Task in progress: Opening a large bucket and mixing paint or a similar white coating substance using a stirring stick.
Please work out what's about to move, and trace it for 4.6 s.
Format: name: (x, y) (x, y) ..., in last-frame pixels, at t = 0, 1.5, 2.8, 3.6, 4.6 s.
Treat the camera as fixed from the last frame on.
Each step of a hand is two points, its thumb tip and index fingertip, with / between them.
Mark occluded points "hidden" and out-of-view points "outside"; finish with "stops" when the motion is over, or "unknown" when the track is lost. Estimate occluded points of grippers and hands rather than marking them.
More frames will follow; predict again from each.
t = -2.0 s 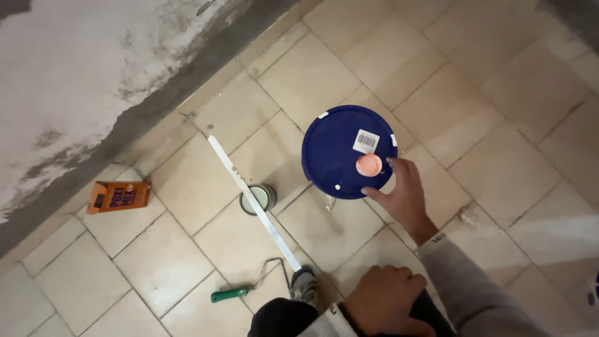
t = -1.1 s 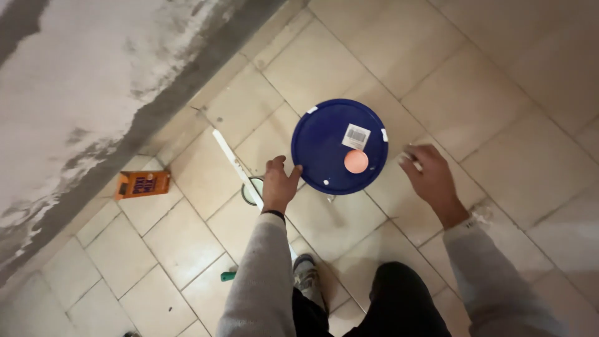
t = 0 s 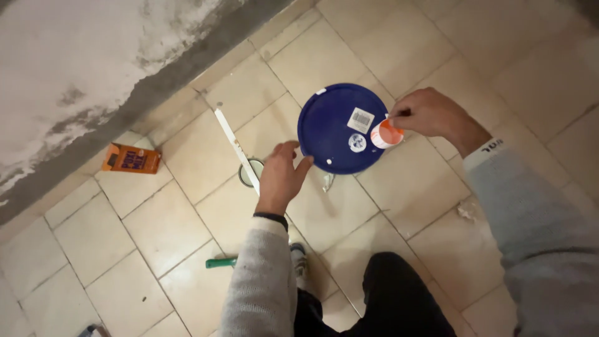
small orange plastic cup: (387, 134) (417, 291) (450, 171) (477, 171) (407, 127)
left hand: (312, 158)/(299, 143) (404, 280)/(404, 274) (307, 145)/(291, 143) (323, 134)/(300, 133) (320, 129)/(300, 129)
right hand: (394, 123)/(395, 118) (449, 290)/(427, 285) (460, 191)/(460, 180) (487, 184)/(485, 178) (419, 136)/(418, 131)

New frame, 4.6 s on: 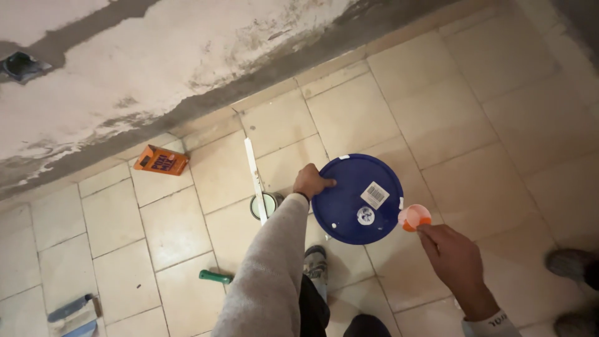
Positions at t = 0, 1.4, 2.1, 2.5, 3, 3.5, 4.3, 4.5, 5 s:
small orange plastic cup: (415, 218) (427, 234) (442, 247) (439, 242) (446, 251) (447, 263) (451, 278) (450, 281) (441, 289)
left hand: (334, 183)/(317, 176) (333, 206)/(312, 206) (333, 205)/(312, 206) (345, 166)/(326, 151) (361, 168)/(356, 154) (359, 171)/(352, 152) (378, 177)/(376, 157) (377, 174)/(378, 158) (368, 174)/(374, 155)
right hand: (422, 234)/(423, 227) (433, 252)/(436, 244) (447, 264)/(450, 257) (445, 260)/(448, 254) (448, 273)/(451, 267) (447, 281)/(451, 274) (452, 295)/(456, 288) (450, 298)/(454, 290) (441, 306)/(446, 298)

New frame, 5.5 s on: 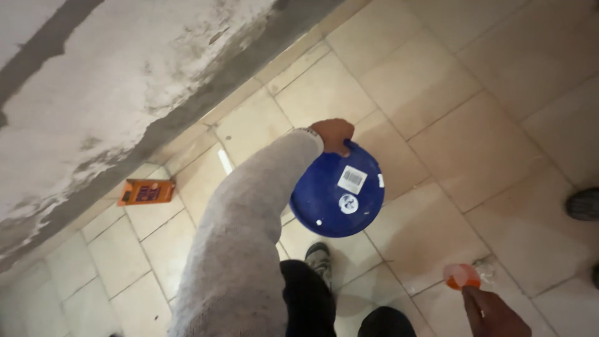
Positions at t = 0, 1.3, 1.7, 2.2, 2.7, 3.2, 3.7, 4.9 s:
round blue bucket lid: (337, 189) (337, 191) (335, 189) (338, 193) (338, 195) (337, 194) (341, 198) outside
small orange plastic cup: (461, 277) (455, 265) (454, 266) (456, 264) (462, 268) (454, 260) (458, 273) (379, 242)
left hand: (343, 157)/(344, 140) (308, 173)/(291, 169) (306, 172)/(291, 168) (321, 166)/(307, 155) (318, 167)/(304, 155) (347, 159)/(337, 143) (345, 162)/(341, 140) unknown
right hand: (465, 301)/(468, 291) (456, 286)/(458, 276) (457, 286)/(461, 279) (461, 285)/(463, 274) (464, 288)/(467, 281) (456, 280)/(460, 272) (459, 293)/(463, 285) (388, 256)/(389, 252)

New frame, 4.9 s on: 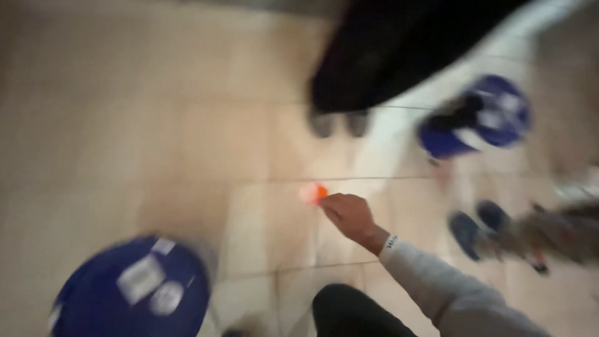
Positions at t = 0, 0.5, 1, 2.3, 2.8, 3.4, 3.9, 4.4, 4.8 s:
round blue bucket lid: (131, 298) (131, 298) (131, 298) (219, 187) (212, 185) (202, 179) stops
small orange plastic cup: (314, 194) (330, 189) (381, 180) hidden hidden (461, 162) (449, 160) (443, 154) (438, 162)
right hand: (327, 204)/(326, 200) (339, 205)/(338, 198) (374, 201)/(372, 195) unknown

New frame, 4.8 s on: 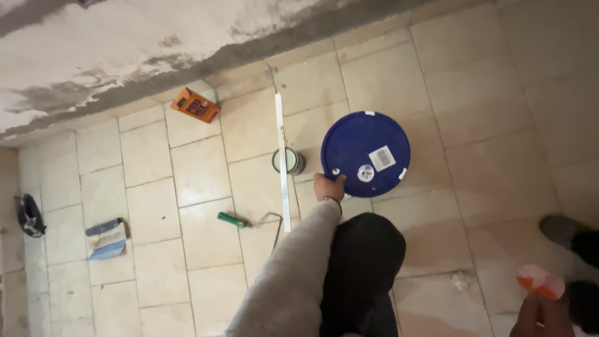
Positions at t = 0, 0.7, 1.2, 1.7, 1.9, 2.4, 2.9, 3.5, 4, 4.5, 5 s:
small orange plastic cup: (541, 282) (536, 278) (527, 279) (519, 293) (513, 295) (497, 308) (491, 300) (480, 307) (478, 305) (470, 304) (469, 310)
left hand: (342, 176)/(325, 177) (339, 184)/(330, 182) (379, 125)/(377, 124) (389, 148)/(408, 134) (383, 148)/(410, 135) (382, 147)/(409, 133) (385, 151)/(406, 142) (384, 157)/(407, 153) (385, 154)/(407, 149) (388, 153)/(412, 146) (391, 157)/(412, 147)
right hand: (533, 297)/(531, 288) (529, 293)/(532, 291) (517, 295)/(524, 294) (507, 306)/(512, 307) (504, 307)/(508, 309) (483, 321)/(487, 320) (477, 317)/(481, 317) (464, 321)/(468, 322) (467, 317)/(471, 320) (455, 319)/(459, 322) (451, 322)/(454, 324)

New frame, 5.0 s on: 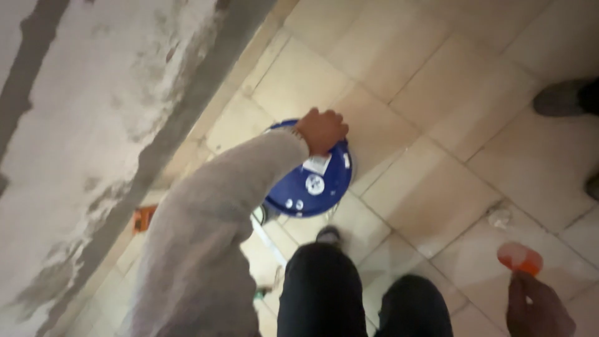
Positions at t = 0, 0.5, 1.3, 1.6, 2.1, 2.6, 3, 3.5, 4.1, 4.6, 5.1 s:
round blue bucket lid: (306, 168) (303, 174) (305, 182) (301, 180) (300, 198) (299, 229) (278, 263) (269, 273) (287, 248) (247, 215) (134, 284)
small orange plastic cup: (519, 258) (513, 258) (506, 249) (508, 242) (486, 233) (480, 265) (477, 288) (474, 286) (482, 285) (484, 298) hidden
left hand: (327, 161)/(340, 140) (332, 149)/(331, 141) (340, 150)/(337, 150) (337, 152)/(336, 152) (341, 190)/(342, 192) (291, 212)/(291, 200) (246, 248)/(235, 241) (233, 256)/(246, 241) (218, 248)/(182, 223) (207, 253)/(214, 243) (169, 308)/(194, 275)
right hand: (509, 286)/(515, 284) (512, 279)/(519, 278) (504, 269)/(506, 269) (509, 273)/(512, 263) (487, 255)/(492, 253) (483, 288)/(486, 284) (476, 309)/(482, 307) (471, 308)/(476, 302) (478, 306)/(484, 305) (485, 319)/(489, 317) unknown

